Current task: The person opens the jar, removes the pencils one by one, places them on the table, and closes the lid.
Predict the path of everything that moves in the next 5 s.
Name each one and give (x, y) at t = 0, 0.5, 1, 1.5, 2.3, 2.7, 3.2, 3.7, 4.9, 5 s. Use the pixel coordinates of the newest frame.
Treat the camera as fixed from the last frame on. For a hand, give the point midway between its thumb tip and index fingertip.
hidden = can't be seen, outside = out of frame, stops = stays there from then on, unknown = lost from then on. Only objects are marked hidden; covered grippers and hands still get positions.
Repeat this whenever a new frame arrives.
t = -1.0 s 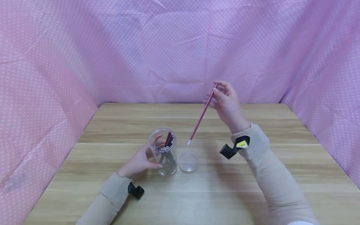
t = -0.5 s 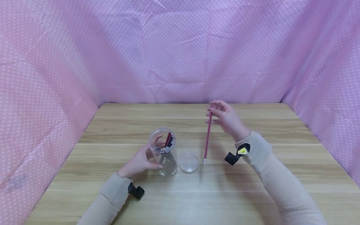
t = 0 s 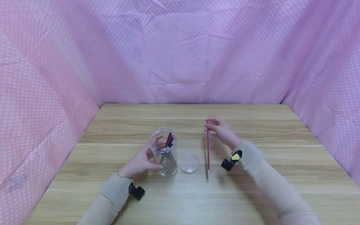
red striped pencil: (208, 148) (205, 151) (203, 150) (204, 152) (203, 153) (203, 152) (202, 151) (200, 161) stops
right hand: (205, 124) (202, 128) (200, 129) (200, 131) (198, 134) (198, 136) (198, 134) (196, 125) (171, 136) (170, 137)

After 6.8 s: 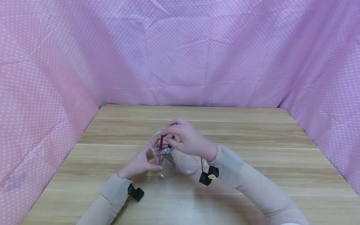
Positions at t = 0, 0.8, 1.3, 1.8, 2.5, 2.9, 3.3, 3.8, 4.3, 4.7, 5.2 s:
red striped pencil: (161, 145) (158, 149) (158, 149) (158, 144) (171, 123) (178, 118) (185, 118) (201, 137) (211, 150) (214, 151) (214, 152)
right hand: (161, 139) (155, 143) (155, 143) (156, 132) (179, 97) (191, 91) (201, 90) (207, 110) (211, 124) (215, 126) (213, 128)

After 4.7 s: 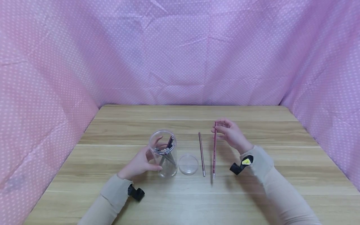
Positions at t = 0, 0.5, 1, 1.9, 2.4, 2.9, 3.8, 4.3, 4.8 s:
red striped pencil: (215, 151) (215, 153) (212, 149) (209, 151) (208, 154) (208, 154) stops
right hand: (215, 125) (214, 128) (211, 127) (204, 130) (202, 133) (202, 135) (202, 134) (202, 128) (191, 132)

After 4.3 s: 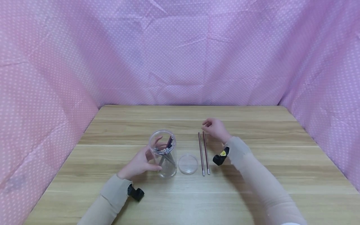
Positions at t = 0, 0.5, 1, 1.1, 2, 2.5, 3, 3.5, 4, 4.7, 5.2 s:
red striped pencil: (169, 143) (169, 143) (169, 143) (169, 143) (169, 143) (169, 143) (165, 145) (161, 148) (159, 148) stops
right hand: (201, 127) (190, 132) (178, 131) (177, 131) (172, 139) (169, 141) (163, 144) (159, 144) (156, 144) stops

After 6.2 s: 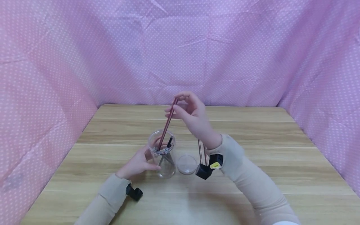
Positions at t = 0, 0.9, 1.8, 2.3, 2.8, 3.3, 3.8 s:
red striped pencil: (167, 125) (185, 123) (203, 144) (212, 148) (215, 147) (213, 151) (211, 152)
right hand: (172, 103) (198, 97) (206, 119) (212, 124) (214, 125) (208, 130) (206, 132)

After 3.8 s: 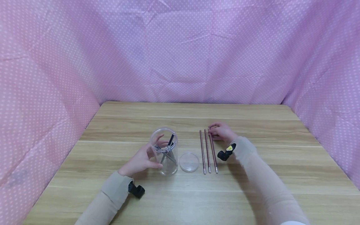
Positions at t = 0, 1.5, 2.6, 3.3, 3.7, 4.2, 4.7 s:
right hand: (208, 130) (209, 131) (203, 130) (187, 131) (180, 132) (174, 138) (172, 141)

